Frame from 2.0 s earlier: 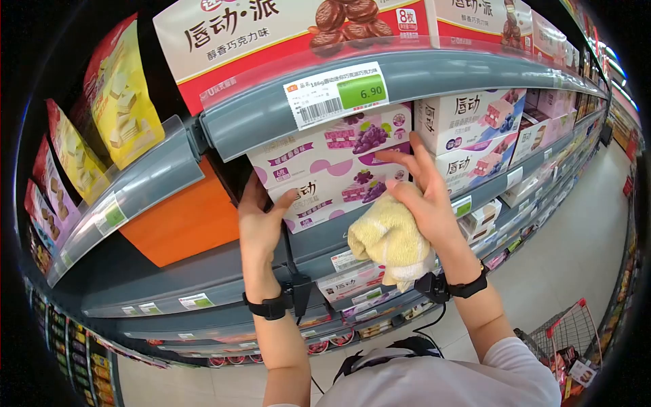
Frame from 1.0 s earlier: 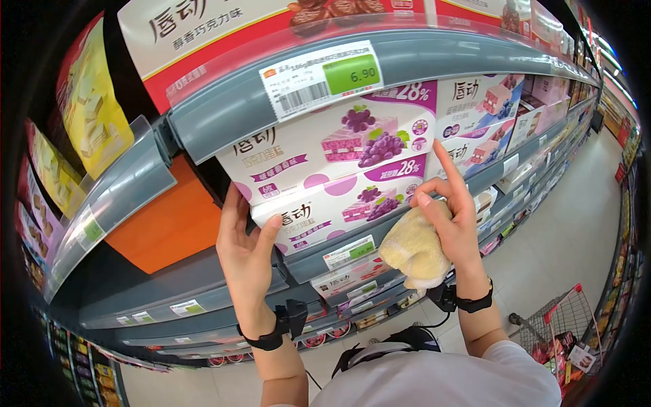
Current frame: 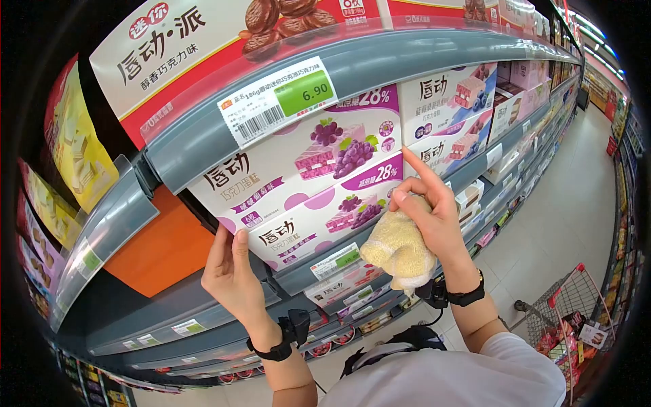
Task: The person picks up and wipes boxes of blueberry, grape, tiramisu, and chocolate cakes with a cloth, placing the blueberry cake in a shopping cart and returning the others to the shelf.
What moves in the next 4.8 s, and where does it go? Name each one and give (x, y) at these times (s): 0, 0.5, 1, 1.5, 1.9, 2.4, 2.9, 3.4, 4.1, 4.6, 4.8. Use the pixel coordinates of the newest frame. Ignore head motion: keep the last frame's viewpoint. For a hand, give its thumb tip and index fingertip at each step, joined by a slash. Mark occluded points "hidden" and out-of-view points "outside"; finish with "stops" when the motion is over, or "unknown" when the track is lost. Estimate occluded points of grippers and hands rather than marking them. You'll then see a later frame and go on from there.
yellow cloth: (401, 249) (400, 253) (398, 250) (404, 249) (406, 246) (457, 216) (491, 183) (499, 190) (500, 190) (518, 174) (526, 149)
white and purple grape cake box: (303, 163) (299, 165) (300, 164) (306, 168) (306, 165) (319, 155) stops
left hand: (241, 232)/(224, 217) (243, 236)/(224, 222) (237, 234)/(221, 221) (237, 238)/(222, 226) (235, 240)/(219, 229) (308, 263)/(264, 249) (449, 188)/(403, 169) (436, 195)/(405, 178) (442, 194)/(412, 179) (473, 185)/(452, 168) (484, 179)/(470, 164)
right hand: (398, 196)/(405, 151) (403, 201)/(408, 154) (401, 198)/(408, 147) (404, 200)/(407, 150) (404, 199)/(407, 152) (471, 173)/(477, 142) (496, 143)/(495, 119) (497, 152)/(490, 125) (497, 152)/(487, 126) (514, 143)/(509, 120) (518, 117)/(516, 95)

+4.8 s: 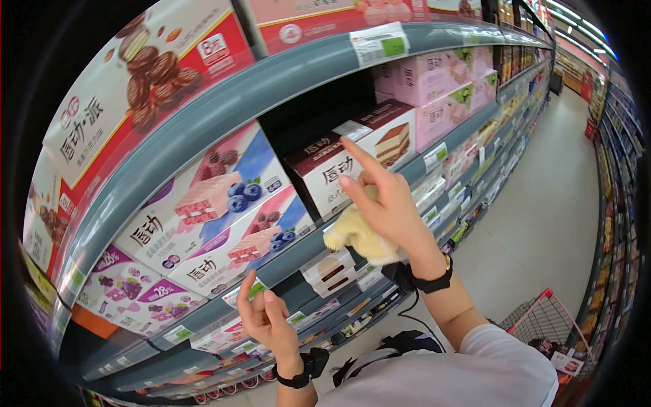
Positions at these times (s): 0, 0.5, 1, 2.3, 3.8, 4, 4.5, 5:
yellow cloth: (361, 234) (361, 228) (361, 224) outside hidden hidden (576, 378) (568, 357)
white and maroon tiramisu cake box: (567, 362) (567, 362) (567, 362) (567, 362) (571, 376) (570, 396) outside (524, 403)
left hand: (265, 291)/(251, 271) (271, 296)/(257, 278) (271, 299)/(257, 281) outside/(497, 406) (568, 380)/(579, 368) unknown
right hand: (349, 182)/(354, 139) (349, 179)/(343, 152) (349, 176)/(342, 151) outside unknown

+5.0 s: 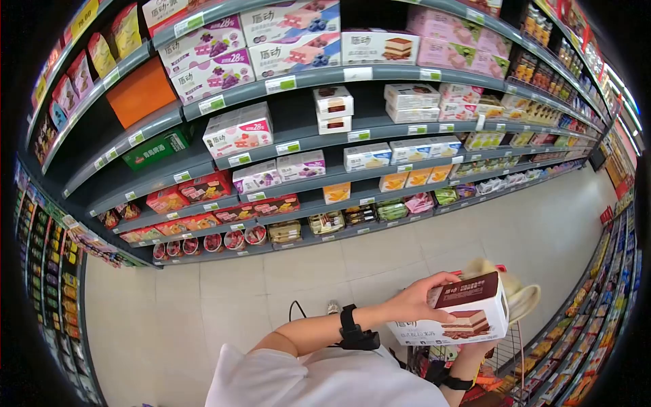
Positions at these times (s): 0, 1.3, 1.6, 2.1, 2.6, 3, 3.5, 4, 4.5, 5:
yellow cloth: (509, 290) (412, 209) (445, 158) (454, 132) (436, 146) (431, 164) (433, 170) (440, 180) (436, 178) (438, 168)
white and maroon tiramisu cake box: (453, 313) (406, 124) (424, 116) (403, 98) (389, 89) (393, 113) (401, 120) (405, 128) (397, 128) (400, 115)
left hand: (450, 320)/(461, 284) (403, 171)/(383, 152) (420, 165)/(397, 150) (358, 120)/(339, 114) (331, 106)/(331, 110) (349, 126)/(343, 132) (361, 144)/(350, 148) (365, 145)/(361, 153) (358, 150)/(358, 149) (346, 151)/(348, 150)
right hand: (483, 308)/(473, 299) (428, 161)/(412, 162) (437, 158)/(426, 159) (453, 135)/(453, 132) (439, 122)/(437, 116) (431, 133)/(426, 130) (435, 136)/(428, 140) (442, 143)/(436, 149) (439, 142)/(434, 146) (448, 133)/(433, 138)

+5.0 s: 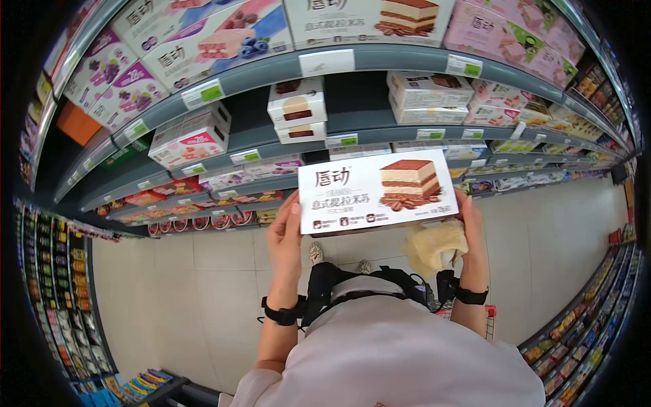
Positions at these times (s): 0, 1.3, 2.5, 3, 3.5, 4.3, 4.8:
yellow cloth: (436, 246) (422, 248) (331, 252) (311, 248) (308, 252) (279, 260) (264, 276)
white and maroon tiramisu cake box: (377, 191) (351, 200) (266, 226) (258, 226) (253, 229) (248, 236) (238, 243)
left hand: (294, 208)/(303, 197) (279, 216)/(290, 208) (209, 247)/(228, 236) (205, 247)/(220, 237) (198, 250)/(218, 242) (206, 246)/(221, 243) (195, 247)/(206, 242)
right hand: (470, 195)/(445, 184) (443, 192)/(433, 189) (319, 194)/(322, 204) (302, 191)/(306, 208) (297, 200)/(301, 218) (287, 222)/(286, 234) (272, 238)/(274, 239)

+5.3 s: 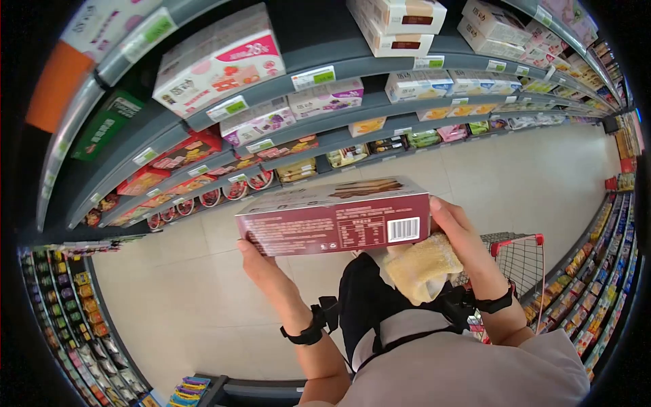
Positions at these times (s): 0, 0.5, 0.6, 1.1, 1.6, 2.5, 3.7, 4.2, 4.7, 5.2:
yellow cloth: (421, 268) (459, 278) (460, 281) (465, 280) (467, 283) (467, 285) (466, 281) (474, 280) (488, 271) (527, 206)
white and maroon tiramisu cake box: (334, 217) (371, 231) (370, 230) (386, 228) (393, 233) (386, 231) (378, 246) (397, 228) (429, 201) (490, 138)
left hand: (232, 243)/(250, 223) (248, 302)/(261, 251) (242, 297)/(265, 249) (275, 263)/(292, 239) (292, 259)/(304, 240) (287, 284)/(287, 244) (269, 279)/(290, 265) (282, 262)/(296, 244) (329, 263)/(321, 211) (436, 169)/(420, 125)
right hand: (435, 197)/(407, 204) (485, 213)/(458, 181) (490, 219)/(462, 182) (493, 212)/(465, 195) (494, 217)/(467, 205) (478, 241)/(473, 199) (476, 216)/(446, 210) (489, 220)/(465, 195) (496, 228)/(490, 180) (534, 158)/(513, 150)

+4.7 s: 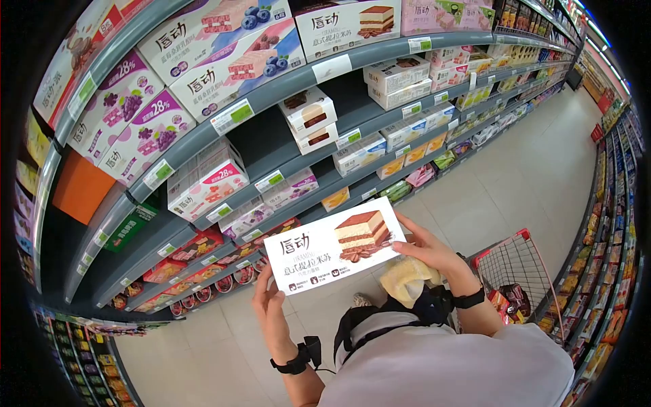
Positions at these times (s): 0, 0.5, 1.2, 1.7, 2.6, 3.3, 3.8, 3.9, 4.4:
yellow cloth: (409, 281) (441, 219) (462, 172) (467, 164) (486, 169) (473, 160) (476, 165) (475, 165) (470, 163)
white and maroon tiramisu cake box: (335, 245) (382, 185) (407, 149) (418, 137) (449, 138) (428, 137) (434, 142) (433, 144) (425, 149)
stack of white chocolate cake boxes: (309, 120) (309, 120) (309, 120) (309, 120) (307, 115) (320, 117) (336, 112) stops
left hand: (281, 294)/(273, 265) (335, 224)/(322, 199) (366, 167)/(356, 164) (380, 147)/(367, 143) (328, 130)/(281, 136) (310, 144)/(296, 130) (320, 140)/(309, 131) (321, 141)/(308, 132) (324, 139)/(311, 125)
right hand: (394, 247)/(392, 214) (431, 179)/(422, 180) (447, 141)/(438, 148) (458, 133)/(448, 133) (485, 141)/(479, 142) (465, 133)/(460, 133) (470, 138)/(466, 137) (469, 138)/(465, 138) (460, 137)/(456, 135)

